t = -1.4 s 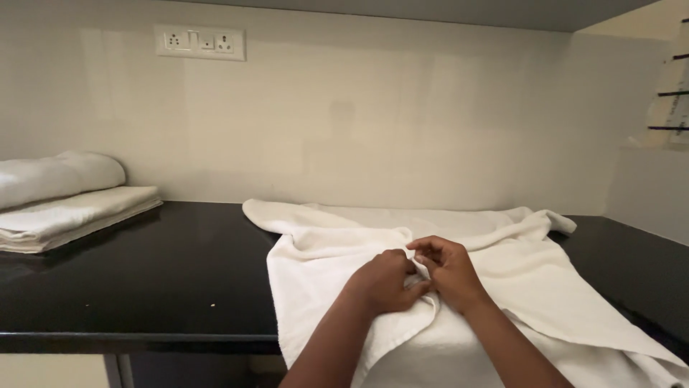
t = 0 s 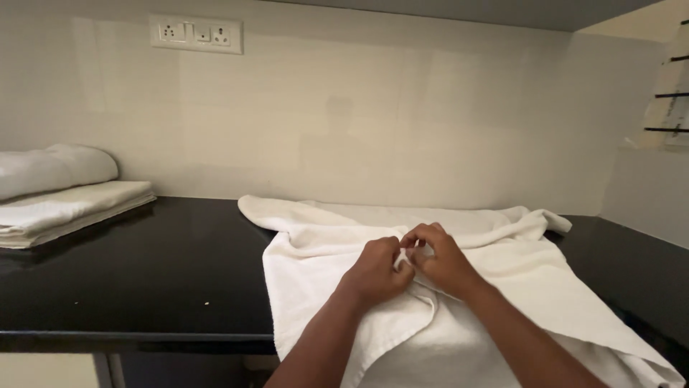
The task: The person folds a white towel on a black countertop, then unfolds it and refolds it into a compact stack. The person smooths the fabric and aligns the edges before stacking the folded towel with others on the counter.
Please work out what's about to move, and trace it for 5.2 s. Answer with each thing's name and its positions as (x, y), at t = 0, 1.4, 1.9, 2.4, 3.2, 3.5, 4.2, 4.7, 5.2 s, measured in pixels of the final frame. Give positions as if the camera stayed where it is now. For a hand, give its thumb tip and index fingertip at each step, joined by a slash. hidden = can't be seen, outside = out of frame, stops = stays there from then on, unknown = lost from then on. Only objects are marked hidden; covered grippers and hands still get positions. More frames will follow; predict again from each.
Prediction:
white towel: (452, 296) (438, 286) (441, 288) (437, 292) (376, 245) (327, 222) (260, 164) (267, 164) (266, 160)
left hand: (405, 266)/(397, 262) (402, 254)/(393, 253) (409, 255)/(399, 254) (404, 253)/(397, 254) (307, 122)/(304, 125) (232, 72)/(233, 75) outside outside outside
right hand: (411, 252)/(405, 245) (406, 259)/(402, 259) (404, 260)/(406, 256) (404, 258)/(403, 256) (348, 147)/(351, 161) (332, 126)/(345, 146) (433, 107)/(445, 112) (488, 101)/(498, 108) (534, 72)/(529, 106)

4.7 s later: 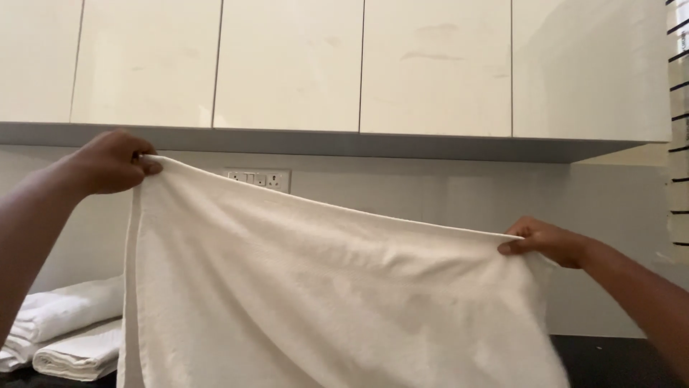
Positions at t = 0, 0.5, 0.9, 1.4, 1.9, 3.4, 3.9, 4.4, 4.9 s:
white towel: (334, 307) (335, 305) (341, 231) (364, 169) (361, 153) (377, 196) (390, 276) outside outside
left hand: (158, 167)/(155, 170) (153, 171)/(148, 171) (135, 91)/(134, 92) (114, 42)/(117, 43) (78, 12)/(79, 19) (190, 90)/(185, 85) (186, 178)/(188, 186) (180, 338)/(169, 348) outside
right hand: (501, 251)/(510, 254) (530, 233)/(534, 255) (557, 123)/(557, 124) (599, 55)/(617, 65) (671, 4)/(647, 40) (589, 105)/(600, 105) (603, 194)/(618, 208) (601, 361)/(603, 373) outside

